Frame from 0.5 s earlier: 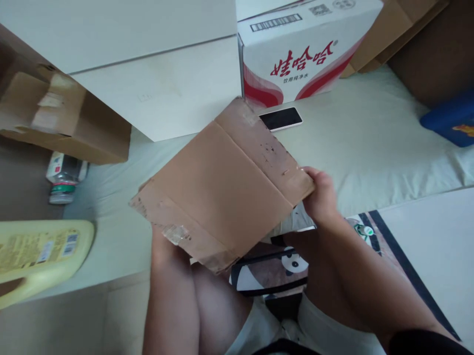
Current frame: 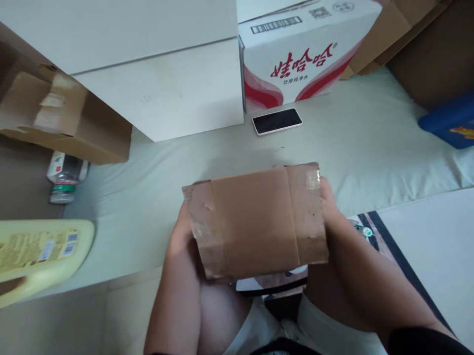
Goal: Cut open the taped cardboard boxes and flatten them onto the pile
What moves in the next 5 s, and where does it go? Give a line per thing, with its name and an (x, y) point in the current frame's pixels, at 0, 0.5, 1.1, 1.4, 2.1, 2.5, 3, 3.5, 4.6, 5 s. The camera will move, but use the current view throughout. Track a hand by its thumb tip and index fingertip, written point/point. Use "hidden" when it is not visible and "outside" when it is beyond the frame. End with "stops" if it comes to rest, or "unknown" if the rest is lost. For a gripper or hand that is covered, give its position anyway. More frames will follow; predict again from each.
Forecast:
small brown cardboard box: (256, 221) (213, 175) outside outside hidden hidden hidden (306, 66) hidden hidden
taped cardboard box with black writing: (65, 118) (65, 118) (65, 118) (65, 118) (45, 138) (24, 170) (113, 190) (216, 214) (200, 186) (231, 172)
right hand: (284, 182)/(286, 173) (300, 187)/(285, 188) outside (409, 37)/(432, 58) (69, 150)/(22, 131) (49, 189)/(30, 191) unknown

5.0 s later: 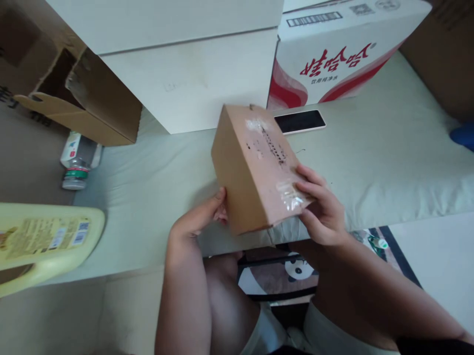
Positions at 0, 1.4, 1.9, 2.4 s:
white utility knife: hidden (339, 245) (323, 224) (308, 205)
taped cardboard box with black writing: (258, 170) (248, 202) (252, 201) (248, 225)
left hand: (228, 189)/(232, 209) (218, 174)/(212, 160) (220, 174)/(214, 160) (242, 181)/(233, 159)
right hand: (296, 213)/(290, 186) (326, 253)/(302, 233) unknown

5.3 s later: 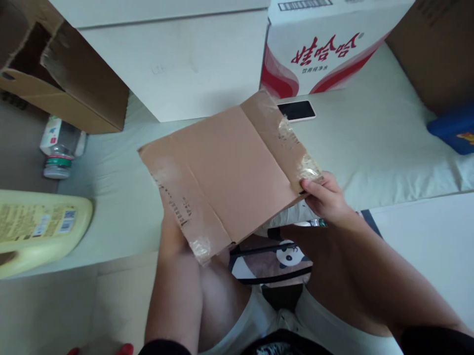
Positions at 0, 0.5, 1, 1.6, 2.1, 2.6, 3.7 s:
taped cardboard box with black writing: (230, 176) (225, 152) (246, 142) outside (391, 31) stops
taped brown cardboard box with tabbed flaps: (67, 84) (67, 84) (67, 84) (67, 84) (67, 84) (75, 95) (218, 196)
right hand: (304, 182)/(300, 190) (337, 158)/(316, 149) (313, 172)/(311, 182) outside (301, 104)/(307, 106) (75, 109)/(51, 76) (247, 221)/(262, 171)

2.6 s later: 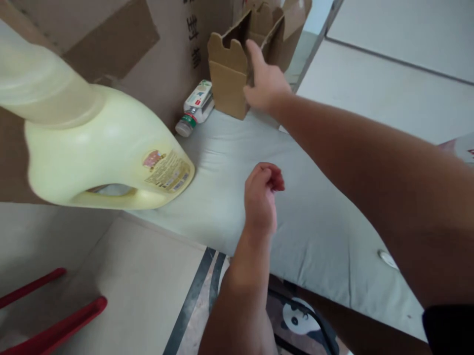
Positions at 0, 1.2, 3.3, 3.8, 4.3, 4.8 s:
white utility knife: (389, 259) (389, 259) (401, 245) outside outside outside
taped brown cardboard box with tabbed flaps: (237, 71) (372, 252) (345, 202) (388, 209) stops
left hand: (271, 169)/(277, 176) (387, 190)/(372, 168) (365, 197)/(362, 178) (440, 276)/(433, 264) (433, 273)/(431, 261) (431, 274)/(426, 260)
right hand: (249, 86)/(251, 52) (445, 325)/outside (429, 260)/(424, 258) outside outside outside

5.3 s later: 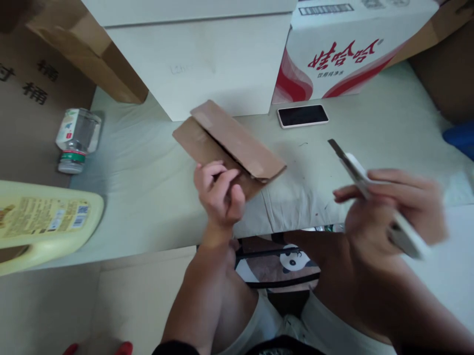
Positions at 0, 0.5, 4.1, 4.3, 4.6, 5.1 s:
white utility knife: (301, 182) (296, 161) (297, 176) stops
taped brown cardboard box with tabbed flaps: (230, 150) (183, 143) outside (398, 73) stops
left hand: (235, 185)/(239, 176) (181, 166)/(176, 178) (193, 167)/(200, 164) (197, 165)/(202, 164) (188, 164)/(192, 166) (138, 181)/(141, 185)

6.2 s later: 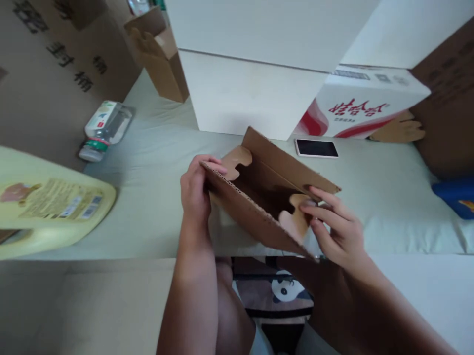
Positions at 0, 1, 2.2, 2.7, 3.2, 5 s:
white utility knife: hidden hidden (377, 221) (372, 250) (353, 262) (393, 288)
taped cardboard box with dashed seam marks: (267, 195) (278, 173) (259, 192) (267, 187) (266, 187) (263, 191)
right hand: (311, 220)/(298, 213) (326, 225)/(314, 200) (372, 232)/(348, 209) (361, 254)/(343, 242) (336, 261)/(324, 246) (364, 272)/(350, 266)

